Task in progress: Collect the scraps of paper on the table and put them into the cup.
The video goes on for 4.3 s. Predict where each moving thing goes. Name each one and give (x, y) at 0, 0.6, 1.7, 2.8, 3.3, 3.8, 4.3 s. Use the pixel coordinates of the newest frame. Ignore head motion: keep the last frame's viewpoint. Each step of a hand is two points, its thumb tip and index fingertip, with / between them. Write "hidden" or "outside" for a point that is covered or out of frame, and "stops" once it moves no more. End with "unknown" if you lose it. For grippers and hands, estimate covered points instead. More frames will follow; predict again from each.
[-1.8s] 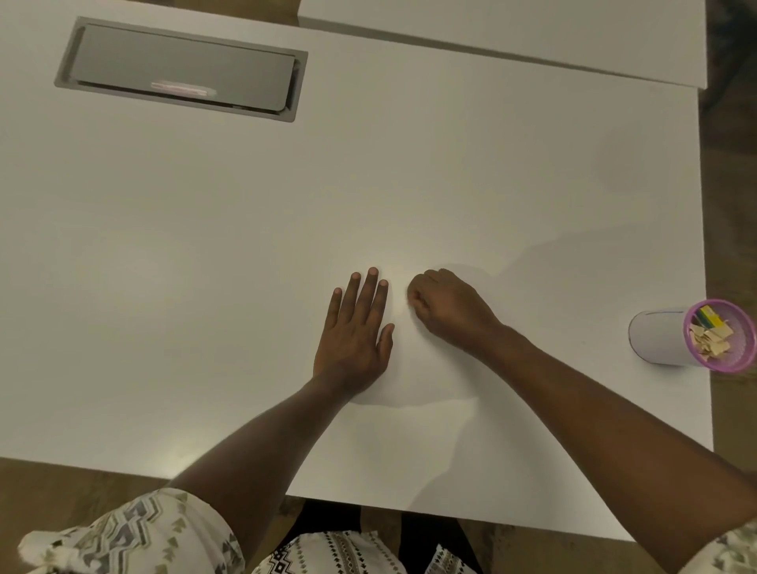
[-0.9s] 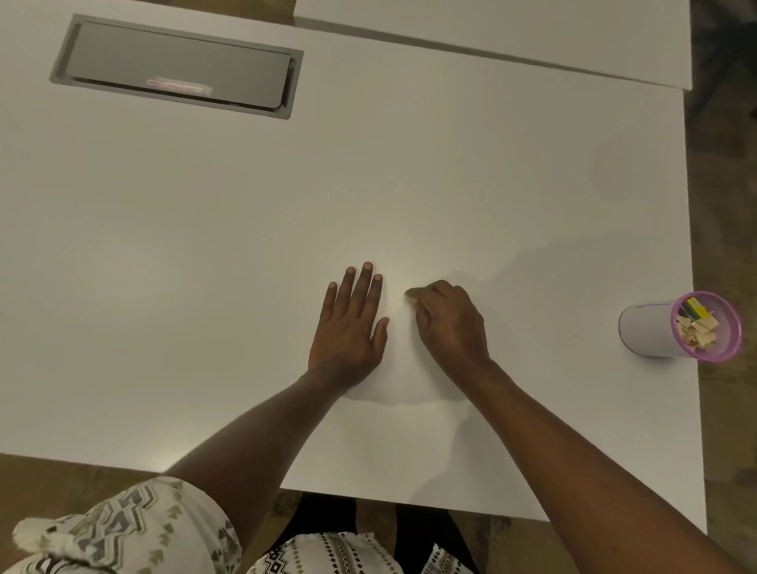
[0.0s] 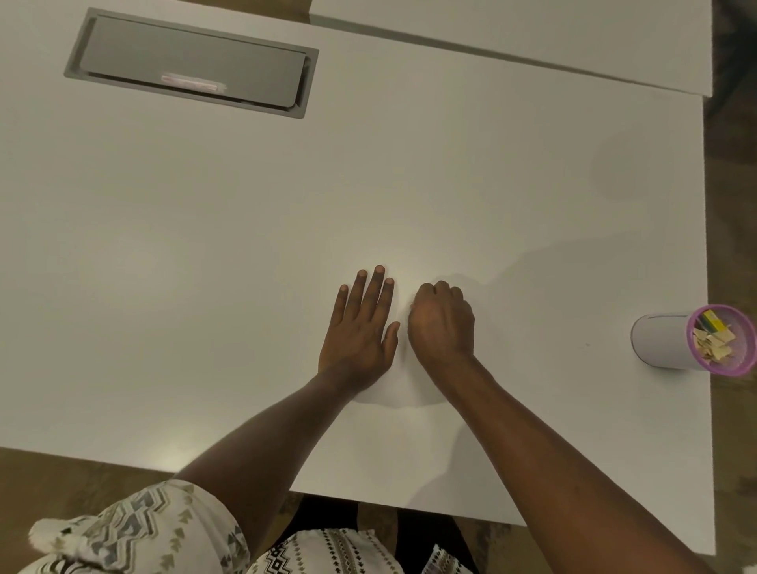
tiny pale paper scrap: hidden hidden (424, 309) (421, 310) (462, 299) (513, 286) (725, 329)
right hand: (429, 326)/(429, 321) (445, 298)/(442, 309) (746, 344)/(737, 353) (433, 312)/(436, 314) (436, 311)/(433, 312) (517, 290)/(512, 288) (727, 337)/(725, 342)

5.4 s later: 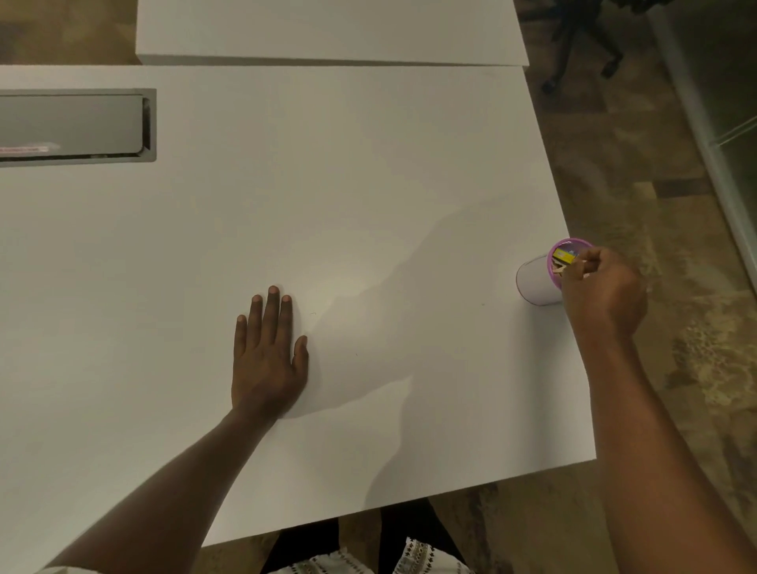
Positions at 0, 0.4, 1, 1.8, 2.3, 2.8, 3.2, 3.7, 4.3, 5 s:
right hand: (585, 266)/(582, 261) (412, 282)/(409, 276) (320, 310)/(321, 314) (316, 313)/(317, 306) (328, 311)/(323, 312) (319, 313)/(309, 311) (316, 306)/(318, 314) (335, 305)/(337, 307) (563, 251)/(558, 248) (585, 272)/(583, 275)

